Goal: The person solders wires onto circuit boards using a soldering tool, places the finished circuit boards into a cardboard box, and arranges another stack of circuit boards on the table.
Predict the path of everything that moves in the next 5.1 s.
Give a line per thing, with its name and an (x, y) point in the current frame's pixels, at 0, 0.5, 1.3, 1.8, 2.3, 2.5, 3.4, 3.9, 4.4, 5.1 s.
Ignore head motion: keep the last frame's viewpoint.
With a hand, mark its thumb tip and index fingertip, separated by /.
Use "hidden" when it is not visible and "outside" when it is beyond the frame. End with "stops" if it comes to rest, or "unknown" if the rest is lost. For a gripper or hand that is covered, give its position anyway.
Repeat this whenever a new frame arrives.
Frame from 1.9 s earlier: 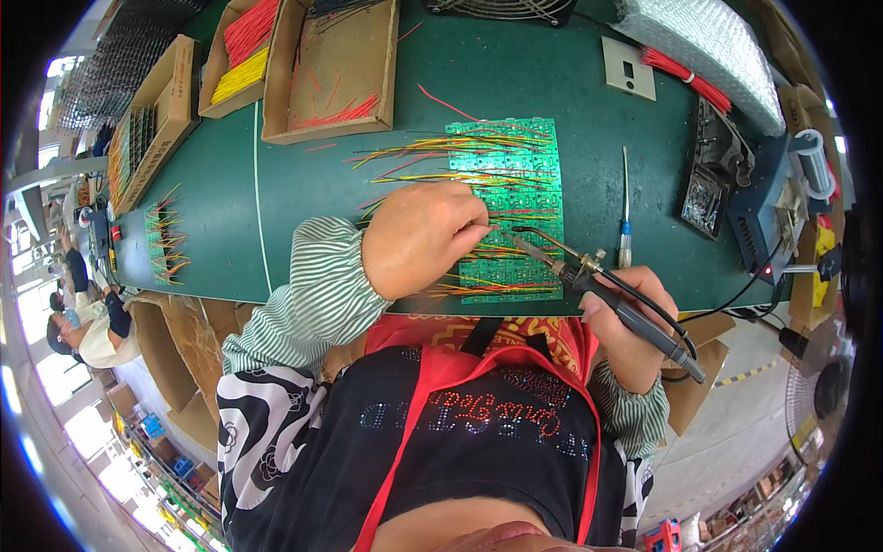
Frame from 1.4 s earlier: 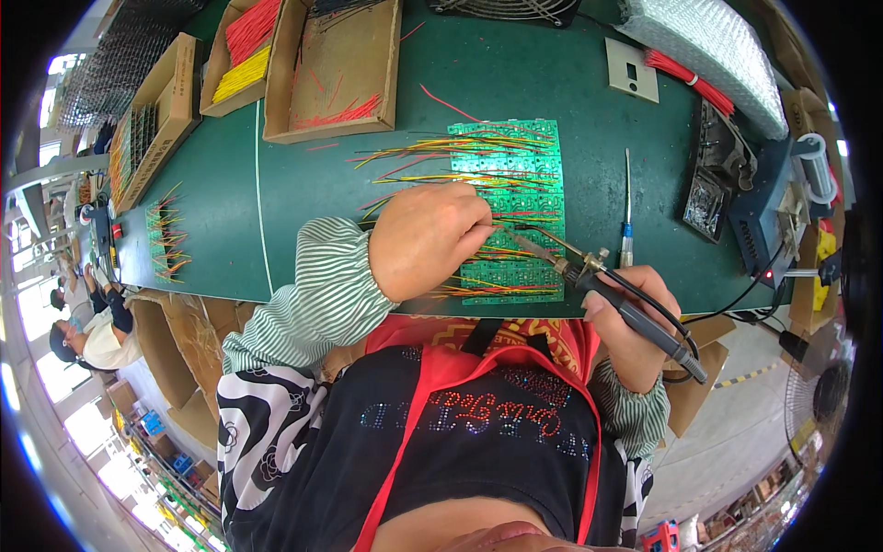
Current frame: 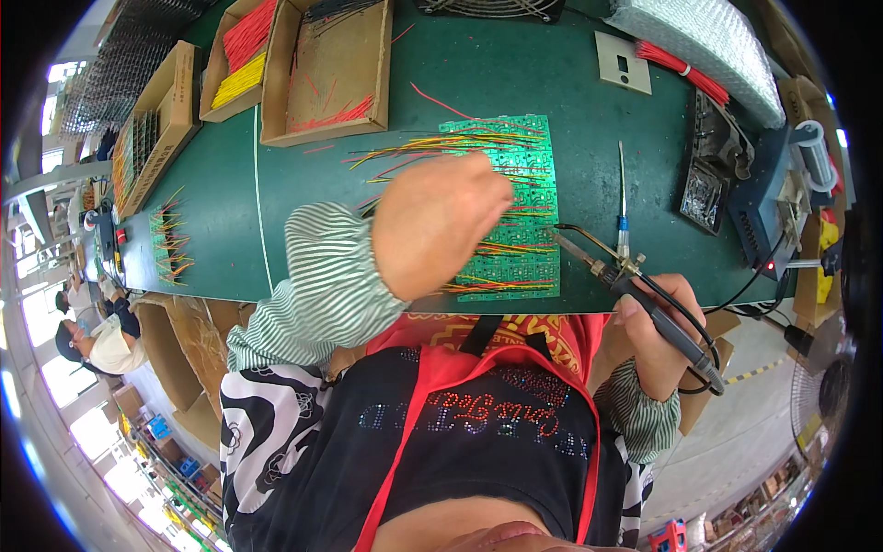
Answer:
soldering iron with solder feeder: (635, 297) (638, 293) (647, 289) (649, 283) (651, 280) (651, 283) (641, 308) (587, 336) (574, 324) (576, 325)
bunch of short red wires: (346, 113) (346, 113) (346, 113) (355, 102) (350, 95) (344, 81) (356, 192) (457, 265) (457, 258) (457, 258)
left hand: (503, 212)/(497, 205) (527, 228)/(519, 221) (460, 192)/(453, 186) (360, 114)/(352, 102) (352, 98)/(354, 96) (346, 88)/(348, 83) (350, 193)/(352, 187) (447, 271)/(444, 262) stops
right hand: (622, 302)/(636, 286) (624, 297)/(636, 282) (642, 297)/(653, 284) (642, 291)/(651, 278) (644, 288)/(653, 274) (644, 291)/(654, 277) (627, 314)/(644, 300) (572, 340)/(586, 325) (554, 329)/(566, 311) (555, 326)/(568, 308)

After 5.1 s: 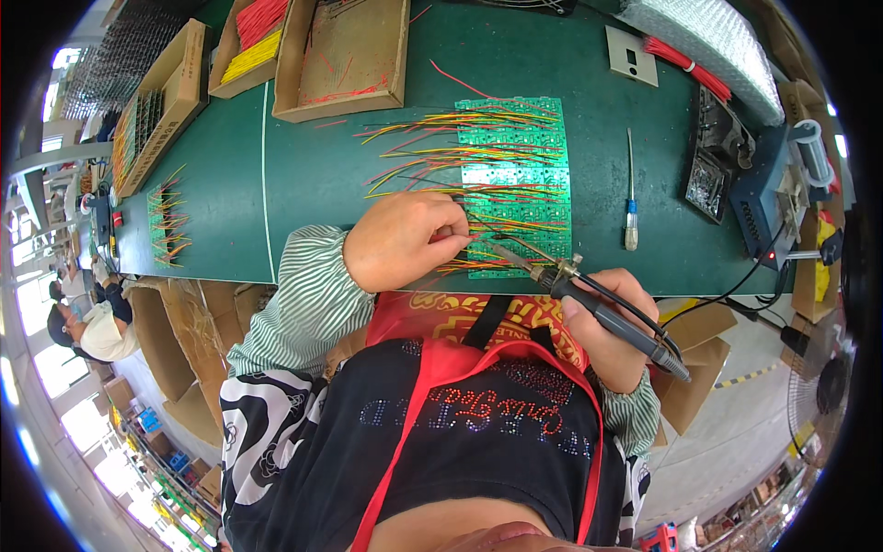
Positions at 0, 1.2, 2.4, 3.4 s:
soldering iron with solder feeder: (588, 304) (610, 306) (622, 305) (644, 309)
bunch of short red wires: (468, 236) (501, 238) (527, 236) (550, 237)
left hand: (463, 243)/(452, 236) (494, 243)/(485, 235) (518, 242)/(508, 235) (540, 241)/(533, 234)
right hand: (568, 305)/(580, 287) (589, 306)/(603, 295) (609, 309)/(622, 297) (631, 312)/(643, 301)

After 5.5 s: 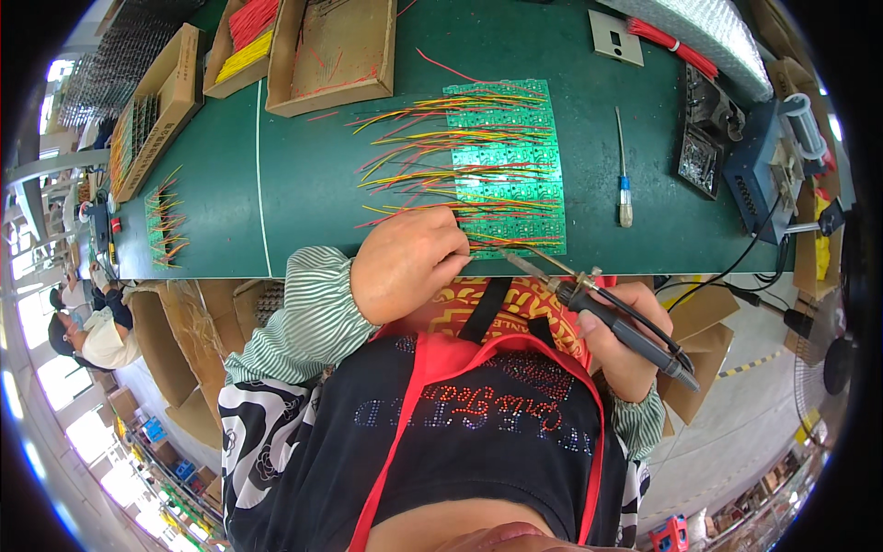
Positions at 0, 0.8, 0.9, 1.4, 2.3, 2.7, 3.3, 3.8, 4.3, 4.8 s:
soldering iron with solder feeder: (597, 309) (641, 289) (642, 288) (643, 284) (625, 314) (604, 324) (604, 319) (621, 322) (618, 323) (629, 317)
left hand: (462, 261)/(457, 255) (322, 138)/(318, 131) (325, 140)/(321, 134) (337, 67)/(327, 60) (480, 247)/(479, 237) (487, 257)/(479, 250) (485, 255)/(476, 250) (507, 259)/(499, 252) (509, 259)/(502, 253) (502, 254)/(496, 247)
right hand: (581, 317)/(596, 300) (622, 291)/(634, 277) (622, 290)/(634, 277) (626, 286)/(639, 275) (611, 320)/(628, 307) (586, 326)/(601, 312) (586, 321)/(601, 308) (605, 328)/(622, 314) (600, 324)/(615, 312) (614, 322)/(627, 308)

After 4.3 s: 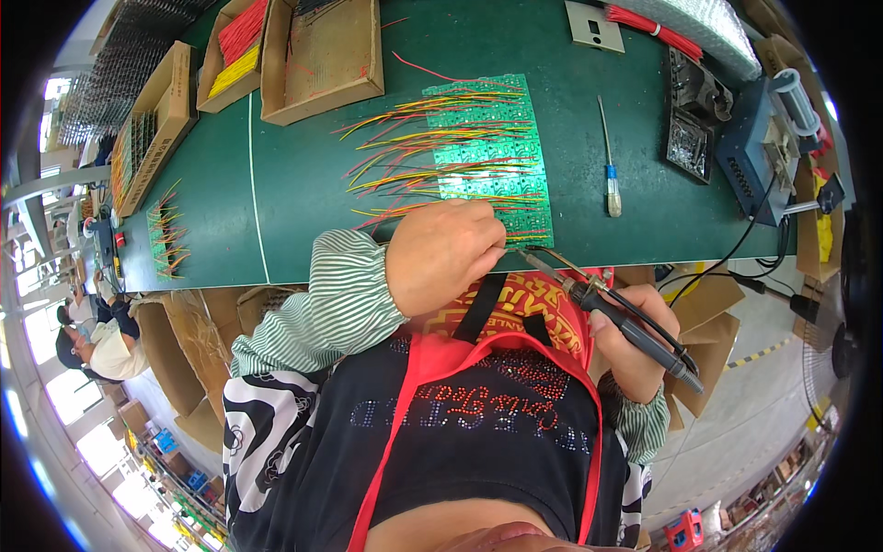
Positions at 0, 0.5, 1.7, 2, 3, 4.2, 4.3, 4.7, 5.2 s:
soldering iron with solder feeder: (611, 313) (623, 307) (642, 293) (639, 313) (633, 310) (666, 286) (671, 279) (649, 247) (644, 229)
green circuit board panel with wires: (490, 161) (490, 161) (490, 161) (490, 161) (490, 161) (469, 163) (450, 162) (247, 225) (158, 245)
left hand: (497, 254)/(489, 248) (489, 248)/(483, 242) (341, 67)/(338, 61) (512, 242)/(506, 232) (514, 249)/(507, 243) (441, 108)/(442, 89) (402, 120)/(407, 97) (189, 229)/(191, 214) (152, 286)/(164, 289)
right hand: (593, 315)/(608, 303) (607, 313)/(620, 298) (625, 300)/(636, 287) (623, 317)/(637, 303) (615, 314)/(629, 297) (662, 290)/(670, 279) (667, 284)/(673, 274) (650, 254)/(654, 245) (648, 234)/(650, 223)

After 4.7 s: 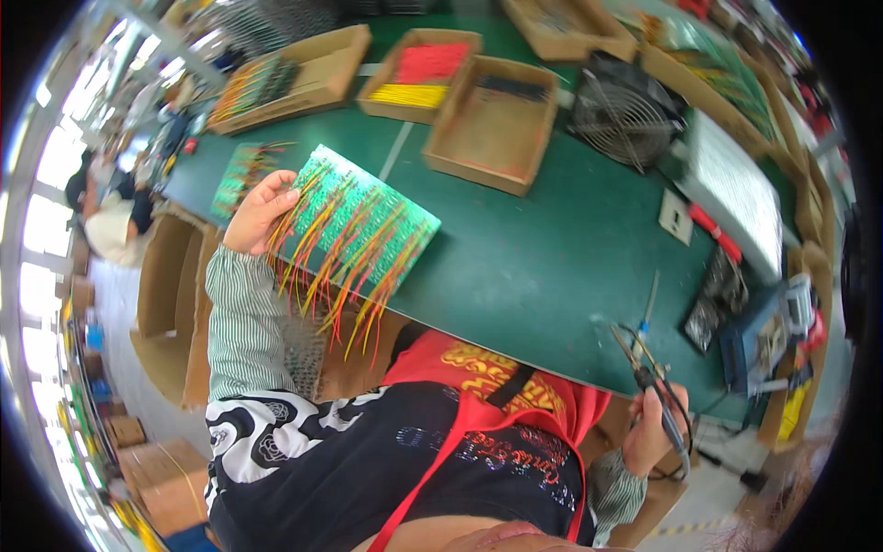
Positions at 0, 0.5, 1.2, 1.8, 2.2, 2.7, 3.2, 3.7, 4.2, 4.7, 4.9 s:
soldering iron with solder feeder: (651, 386) (654, 372) (671, 361) (682, 344) (679, 341) (670, 320) (675, 332) (676, 334) (681, 344) (667, 375) (665, 388)
green circuit board panel with wires: (352, 225) (228, 179) (225, 178) stops
stack of wired circuit boards: (258, 86) (258, 86) (256, 82) (255, 84) (261, 81) (272, 80) (264, 79) (263, 76) (247, 44) (321, 157) (382, 225)
left hand: (296, 192)/(302, 179) (200, 209)/(205, 220) (228, 105)/(231, 109) (279, 97)/(268, 61) (277, 96)/(268, 64) (302, 81)/(288, 51) (280, 77)/(277, 52) (264, 90)/(264, 60) (237, 70)/(239, 32) (282, 221)/(300, 148) (345, 284)/(378, 226)
right hand: (651, 391)/(655, 387) (656, 376)/(659, 369) (666, 367)/(670, 358) (660, 326)/(665, 326) (661, 324)/(667, 326) (662, 321)/(671, 327) (667, 330)/(674, 338) (671, 330)/(675, 335) (678, 342)/(681, 340) (667, 371)/(672, 366) (662, 385)/(670, 378)

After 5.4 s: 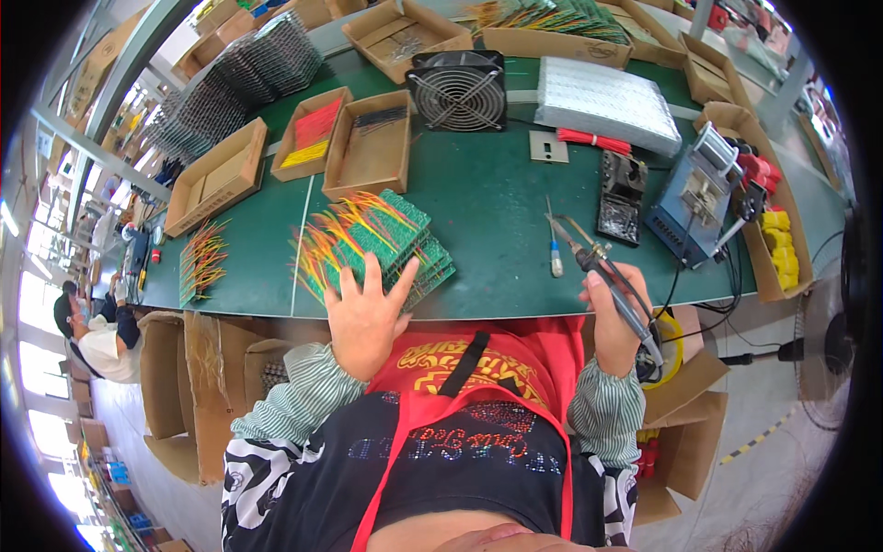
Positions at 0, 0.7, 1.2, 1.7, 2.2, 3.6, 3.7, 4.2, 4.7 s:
soldering iron with solder feeder: (603, 279) (668, 201) (652, 189) (649, 197) stops
stack of wired circuit boards: (382, 251) (379, 271) (470, 244) (487, 236) (491, 232) (426, 263) (424, 265) (401, 276) (406, 277)
banded bundle of red wires: hidden hidden hidden hidden hidden (736, 163) (733, 166) (759, 129) (742, 148)
left hand: (398, 316)/(413, 261) (328, 301)/(331, 291) (428, 294)/(433, 285) (412, 303)/(428, 304) (444, 226)/(430, 224) (362, 235)/(360, 252) (361, 231)/(367, 243) (342, 240)/(345, 257) (347, 242)/(348, 257)
right hand: (597, 279)/(603, 269) (655, 196)/(662, 196) (640, 191)/(648, 184) (566, 258)/(587, 230) (520, 255)/(548, 227) (751, 179)/(749, 159) (740, 175)/(734, 154) (750, 129)/(760, 135) (739, 149)/(749, 151)

